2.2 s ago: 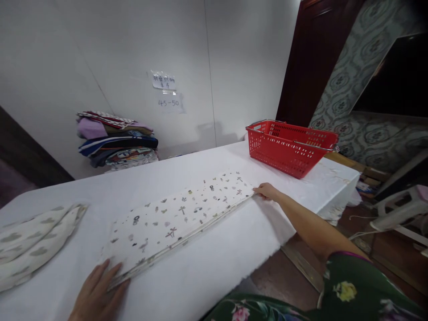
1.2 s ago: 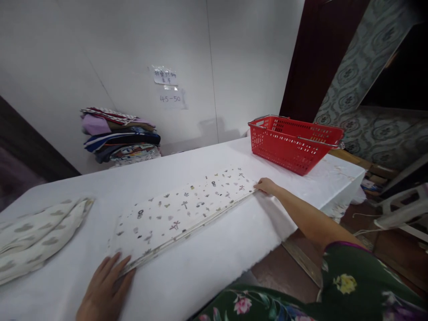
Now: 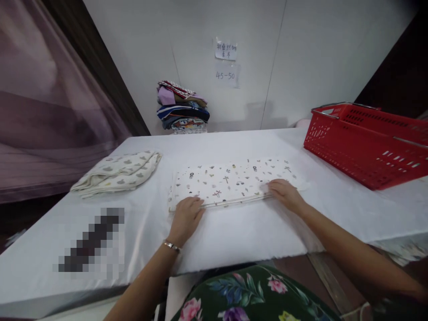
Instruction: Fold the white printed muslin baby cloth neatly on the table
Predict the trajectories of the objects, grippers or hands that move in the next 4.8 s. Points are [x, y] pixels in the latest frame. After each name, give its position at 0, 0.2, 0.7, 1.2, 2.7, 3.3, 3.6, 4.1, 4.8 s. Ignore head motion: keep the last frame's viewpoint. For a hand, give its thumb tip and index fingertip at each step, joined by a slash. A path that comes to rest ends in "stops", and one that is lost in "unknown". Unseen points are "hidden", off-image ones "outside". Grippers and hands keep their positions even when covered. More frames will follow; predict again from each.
left hand: [202, 209]/[203, 202] [209, 206]/[211, 201] [211, 205]/[211, 202] [209, 201]/[210, 202] [210, 204]/[213, 205] [211, 209]/[214, 201] [211, 206]/[213, 205] [212, 206]/[212, 207] [187, 214]/[189, 212]
right hand: [273, 190]/[268, 188] [255, 197]/[251, 197] [254, 195]/[250, 197] [256, 194]/[251, 195] [256, 197]/[250, 197] [254, 199]/[248, 198] [254, 199]/[248, 197] [252, 202]/[246, 197] [229, 211]/[221, 202]

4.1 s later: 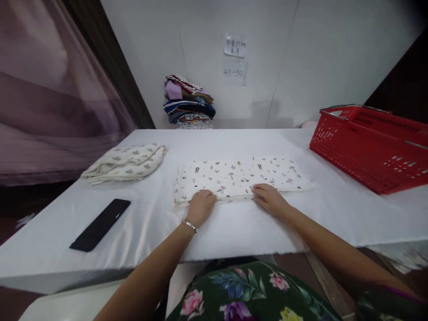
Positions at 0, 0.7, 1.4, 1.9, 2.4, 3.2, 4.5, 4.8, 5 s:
left hand: [216, 199]/[217, 200] [192, 205]/[194, 203] [210, 198]/[209, 187] [211, 202]/[210, 186] [211, 202]/[210, 187] [211, 201]/[210, 187] [210, 208]/[208, 194] [188, 187]/[187, 183] [182, 176]/[181, 176]
right hand: [256, 198]/[250, 192] [233, 205]/[226, 196] [231, 203]/[225, 194] [300, 189]/[297, 180] [310, 178]/[310, 183] [304, 181]/[305, 180] [311, 187]/[314, 186] [300, 181]/[300, 175] [267, 177]/[264, 173]

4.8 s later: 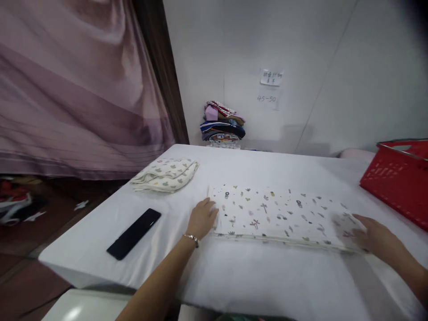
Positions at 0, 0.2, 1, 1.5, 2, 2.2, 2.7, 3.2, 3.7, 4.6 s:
white printed muslin baby cloth: [278, 217] [278, 217] [277, 213] [276, 213] [267, 219] [266, 221] [265, 221] [265, 220] [264, 220] [272, 209]
left hand: [216, 210]/[215, 204] [211, 196]/[210, 195] [212, 189]/[210, 194] [213, 188]/[211, 191] [208, 187]/[210, 189] [209, 189]/[211, 188] [209, 189]/[210, 186] [209, 189]/[211, 188] [208, 189]/[210, 184] [209, 189]/[211, 184]
right hand: [353, 229]/[350, 219] [306, 216]/[301, 209] [254, 211]/[250, 200] [252, 203]/[249, 197] [216, 183]/[216, 186] [212, 184]/[217, 188] unknown

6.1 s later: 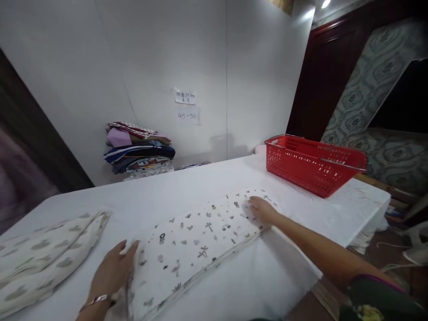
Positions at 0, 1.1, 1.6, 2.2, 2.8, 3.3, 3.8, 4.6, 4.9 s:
white printed muslin baby cloth: [211, 234] [219, 232] [221, 238] [222, 238] [190, 251] [184, 255] [180, 260] [182, 272] [181, 270]
left hand: [137, 245]/[128, 246] [146, 261]/[130, 260] [144, 272]/[125, 275] [145, 299]/[131, 299] [138, 305]/[136, 296] [135, 309]/[137, 295] [122, 310]/[130, 302] outside/[128, 307] outside/[129, 305]
right hand: [252, 208]/[247, 203] [274, 201]/[274, 199] [278, 208]/[278, 205] [260, 191]/[256, 184] [155, 285]/[151, 271] [142, 292]/[135, 280] [126, 306]/[131, 289] [147, 264]/[140, 253] [139, 265]/[139, 248]

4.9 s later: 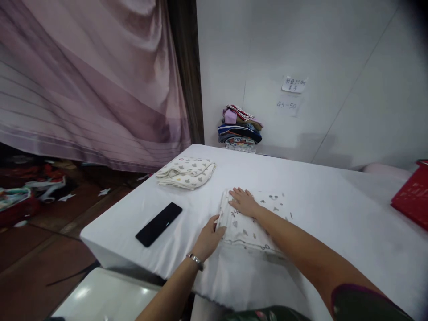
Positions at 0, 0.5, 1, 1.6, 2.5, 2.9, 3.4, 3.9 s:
white printed muslin baby cloth: [253, 224] [257, 224] [257, 222] [254, 223] [253, 222] [257, 219] stops
left hand: [224, 227]/[223, 218] [229, 213]/[225, 215] [226, 206]/[225, 212] [224, 208]/[224, 214] [234, 216]/[232, 204] [236, 224]/[230, 209] [235, 220]/[226, 206] [234, 214]/[227, 218]
right hand: [230, 201]/[230, 191] [234, 192]/[230, 187] [236, 189]/[232, 187] [232, 192]/[224, 187] [240, 205]/[239, 193] [271, 212]/[272, 201] [298, 219]/[297, 211] [295, 232]/[292, 229]

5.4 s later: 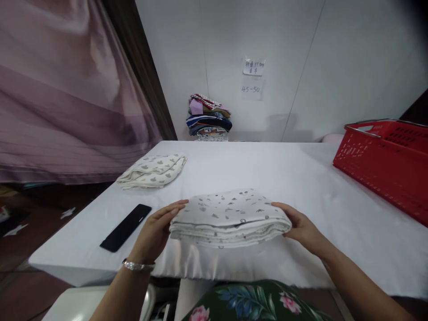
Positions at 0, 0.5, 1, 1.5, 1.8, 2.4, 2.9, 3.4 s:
white printed muslin baby cloth: [229, 217] [243, 205] [242, 204] [235, 199] [235, 200] [232, 197] stops
left hand: [178, 210]/[184, 207] [180, 228]/[179, 188] [189, 207]/[182, 186] [210, 179]/[206, 185] [209, 177]/[205, 185] [208, 189]/[205, 196] [209, 188]/[205, 191] [205, 187]/[203, 191]
right hand: [279, 233]/[272, 207] [311, 191]/[298, 182] [305, 185]/[292, 179] [256, 175]/[254, 178] [255, 177]/[256, 178] [243, 203]/[242, 191] [244, 204]/[243, 193] [250, 202]/[249, 192]

